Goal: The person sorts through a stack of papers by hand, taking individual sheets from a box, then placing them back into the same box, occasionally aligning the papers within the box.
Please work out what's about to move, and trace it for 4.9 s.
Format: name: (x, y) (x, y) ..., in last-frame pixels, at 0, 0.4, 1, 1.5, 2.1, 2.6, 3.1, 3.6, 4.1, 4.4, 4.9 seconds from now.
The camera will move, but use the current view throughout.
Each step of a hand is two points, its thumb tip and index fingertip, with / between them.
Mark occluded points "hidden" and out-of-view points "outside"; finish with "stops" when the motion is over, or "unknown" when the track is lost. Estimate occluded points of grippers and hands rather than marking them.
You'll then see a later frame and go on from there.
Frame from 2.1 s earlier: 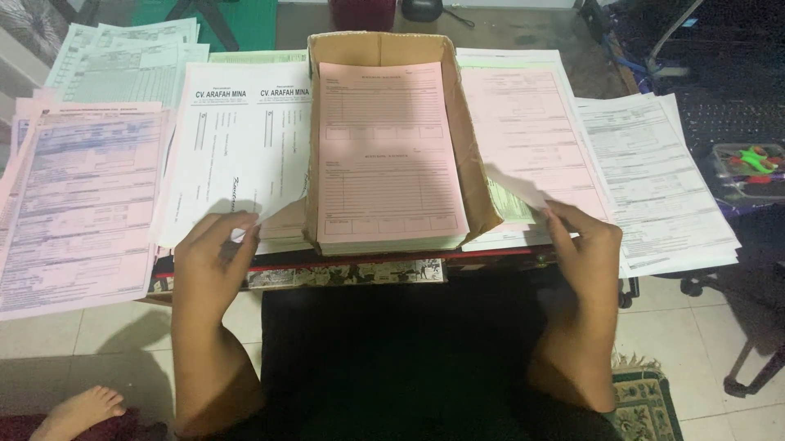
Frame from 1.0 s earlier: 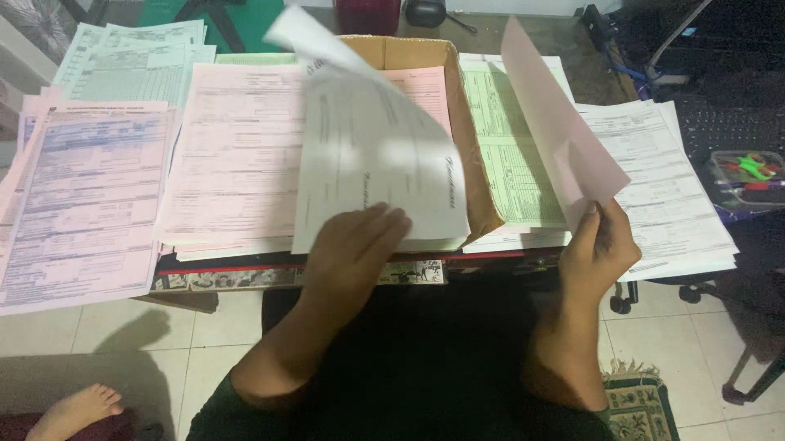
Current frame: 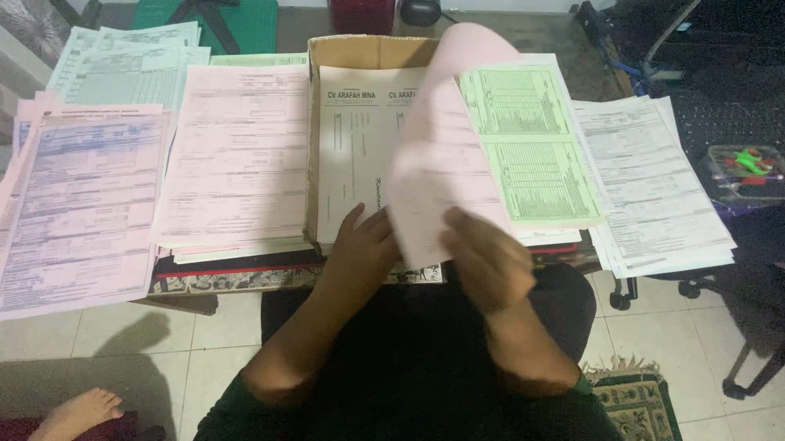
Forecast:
pink printed form: (448, 147) (393, 151) (382, 157) (384, 150) (384, 150) (384, 150) (384, 150) (384, 150) (384, 150) hidden hidden
green two-table form: (527, 142) (527, 142) (527, 142) (527, 142) (527, 142) (527, 142) (521, 144) (533, 137) (392, 144) (384, 147) (383, 145)
left hand: (403, 248)/(411, 227) (398, 282)/(398, 272) (311, 249)/(304, 246) (313, 240)/(298, 217) (314, 232)/(307, 220) (268, 243)/(266, 215) (247, 238)/(258, 227) (258, 239)/(255, 230) (259, 234)/(258, 222) (250, 223)/(245, 220) (203, 213)/(193, 215)
right hand: (450, 246)/(440, 237) (388, 238)/(369, 223) (391, 261)/(382, 238) (390, 248)/(388, 237) (493, 209)/(486, 201) (511, 227)/(510, 197) (538, 228)/(521, 211) (581, 208)/(577, 189) (416, 224)/(400, 216) (397, 230)/(385, 216) (374, 236)/(367, 224)

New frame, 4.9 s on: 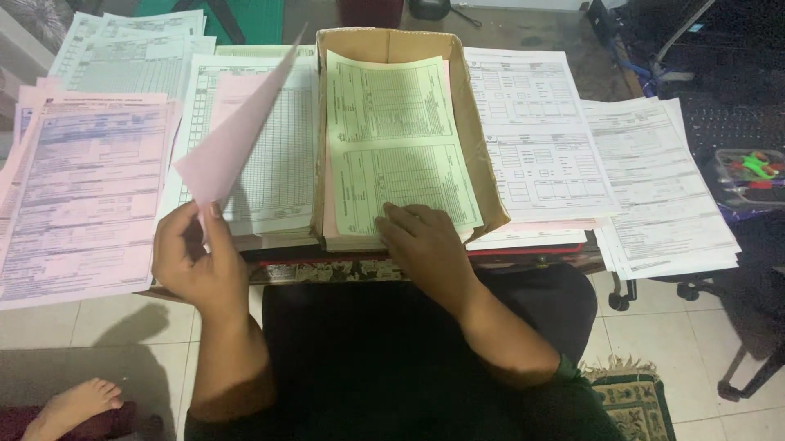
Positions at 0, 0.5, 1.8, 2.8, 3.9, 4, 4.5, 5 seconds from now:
pink printed form: (235, 141) (313, 136) (395, 150) stops
left hand: (210, 207)/(201, 209) (348, 240)/(349, 230) (422, 244)/(427, 232) (325, 214)/(313, 207) (343, 239)/(330, 204) (342, 238)/(330, 207) (346, 237)/(330, 206) (345, 244)/(329, 204)
right hand: (382, 233)/(375, 220) (382, 241)/(378, 219) (503, 239)/(496, 230) (497, 226)/(496, 209) (464, 237)/(477, 211) (463, 236)/(478, 211) (462, 232)/(474, 210) (451, 239)/(470, 204)

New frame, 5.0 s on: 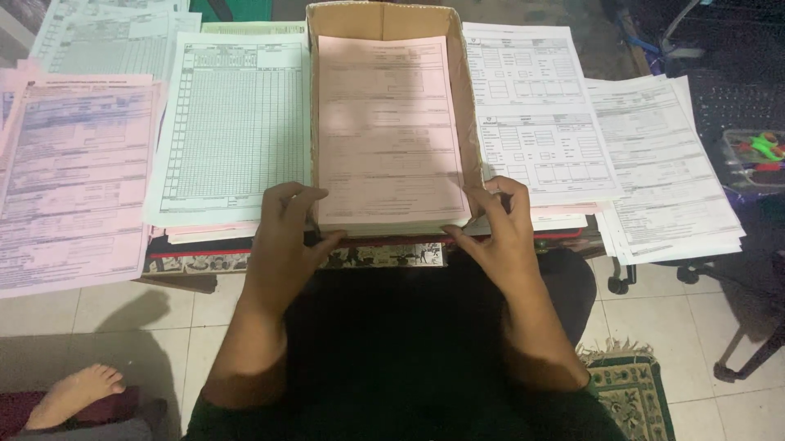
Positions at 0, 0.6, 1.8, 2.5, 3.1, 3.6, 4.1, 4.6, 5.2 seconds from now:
pale blue grid sheet: (233, 125) (233, 125) (235, 128) (290, 122) (390, 130) (328, 154) hidden hidden hidden
white form with boxes: (535, 110) (535, 110) (539, 116) (540, 102) (470, 117) (415, 145) (395, 143) (389, 143) (386, 137)
left hand: (339, 230)/(321, 188) (337, 244)/(303, 190) (253, 221)/(251, 216) (289, 191)/(297, 176) (426, 236)/(438, 221) (430, 231)/(428, 210) (409, 321)/(416, 281) (359, 274)/(343, 206) (342, 255)/(314, 188)
right hand: (449, 224)/(468, 188) (465, 237)/(495, 183) (543, 205)/(540, 200) (561, 185)/(555, 176) (472, 202)/(477, 204) (403, 242)/(387, 235) (390, 253)/(373, 233) (426, 258)/(424, 238) (451, 247)/(470, 188)

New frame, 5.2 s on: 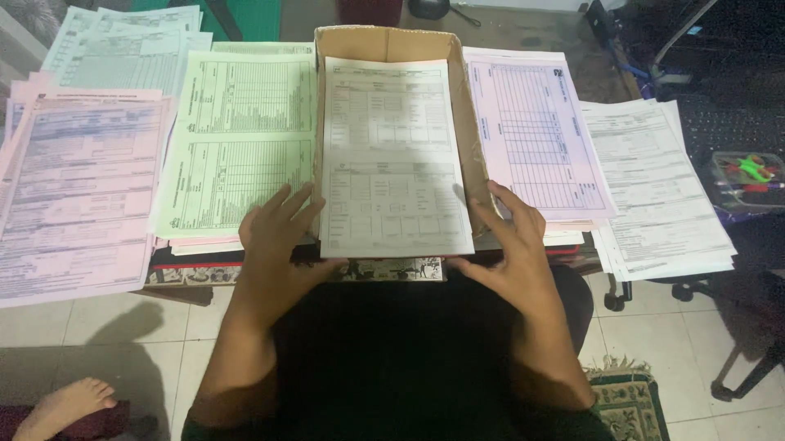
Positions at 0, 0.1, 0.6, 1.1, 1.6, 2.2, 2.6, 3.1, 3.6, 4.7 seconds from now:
green two-table form: (243, 138) (243, 138) (243, 138) (243, 138) (247, 144) (249, 143) (249, 144) (249, 142) (248, 140) (221, 145)
lilac form with blue table: (536, 138) (536, 138) (536, 138) (536, 138) (541, 142) (543, 145) (543, 145) (549, 138) (544, 146) (489, 126)
left hand: (346, 266)/(321, 200) (341, 253)/(321, 200) (344, 244)/(321, 200) (277, 243)/(278, 220) (260, 227)/(266, 213) (254, 221)/(252, 213) (262, 225)/(267, 205) (234, 209)/(243, 193) (258, 220)/(266, 204) (222, 201)/(232, 176)
right hand: (453, 261)/(473, 204) (455, 251)/(473, 201) (451, 240)/(478, 200) (525, 228)/(522, 208) (548, 216)/(542, 205) (553, 215)/(553, 209) (535, 213)/(528, 197) (573, 211)/(568, 202) (553, 217)/(541, 191) (530, 221)/(522, 200)

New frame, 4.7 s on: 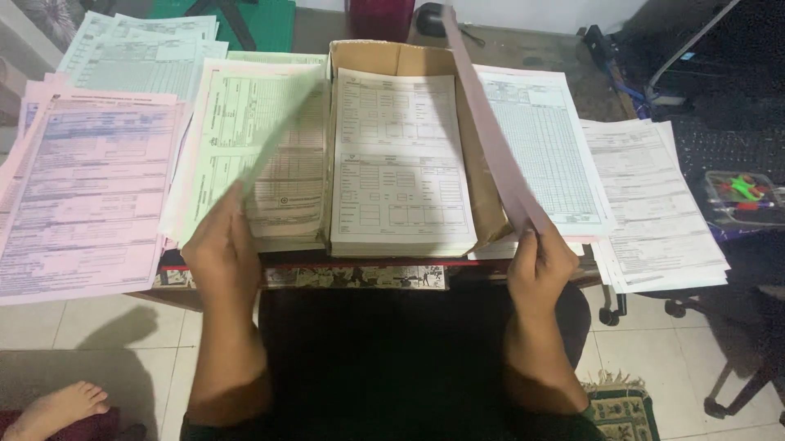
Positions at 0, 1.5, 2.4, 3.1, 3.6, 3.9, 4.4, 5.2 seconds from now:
lilac form with blue table: (494, 137) (403, 160) stops
pale blue grid sheet: (540, 149) (540, 149) (540, 149) (540, 149) (540, 149) (544, 151) (545, 153) (529, 129)
left hand: (237, 203)/(247, 179) (371, 270)/(364, 266) (298, 229)/(293, 200) (287, 224)/(291, 206) (293, 228)/(293, 207) (296, 234)/(292, 207) stops
right hand: (532, 229)/(525, 209) (391, 246)/(367, 225) (407, 267)/(402, 218) (535, 236)/(524, 212) (542, 226)/(530, 215) (543, 222)/(541, 217) (538, 223)/(539, 216) (560, 218)/(549, 200)

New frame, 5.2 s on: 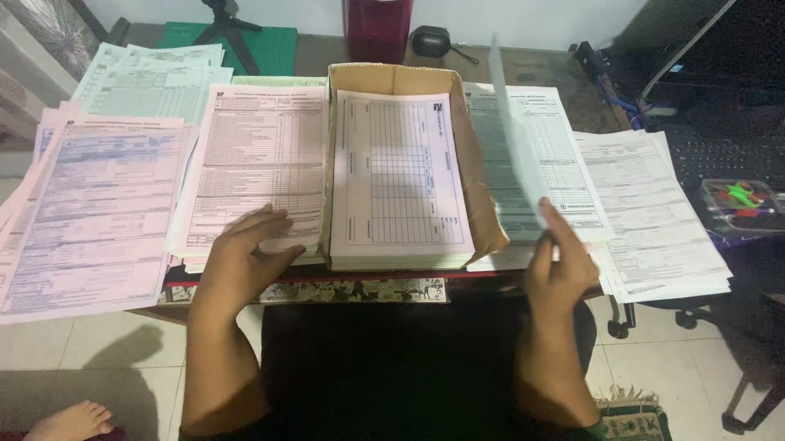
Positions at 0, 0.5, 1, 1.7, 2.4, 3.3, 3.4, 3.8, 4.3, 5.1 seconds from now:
pale blue grid sheet: (518, 141) (407, 168) (398, 180) (401, 170) (401, 170) (401, 170) (401, 170) (401, 170) hidden hidden
pink checklist form: (261, 168) (261, 168) (261, 168) (261, 168) (267, 168) (282, 152) (313, 155) (410, 183) (401, 176) (401, 169)
left hand: (296, 251)/(292, 224) (298, 248)/(294, 223) (297, 248)/(294, 223) (299, 249)/(296, 228) (294, 243)/(280, 214) (277, 223)/(285, 219) (315, 232)/(312, 229) (437, 261)/(445, 251) (430, 262)/(440, 247) (410, 267)/(412, 231)
right hand: (552, 226)/(540, 208) (407, 253)/(392, 239) (385, 271)/(377, 251) (489, 233)/(490, 213) (492, 235)/(491, 213) (489, 238)/(489, 211) (489, 239)/(489, 212) (489, 240)/(490, 213) stops

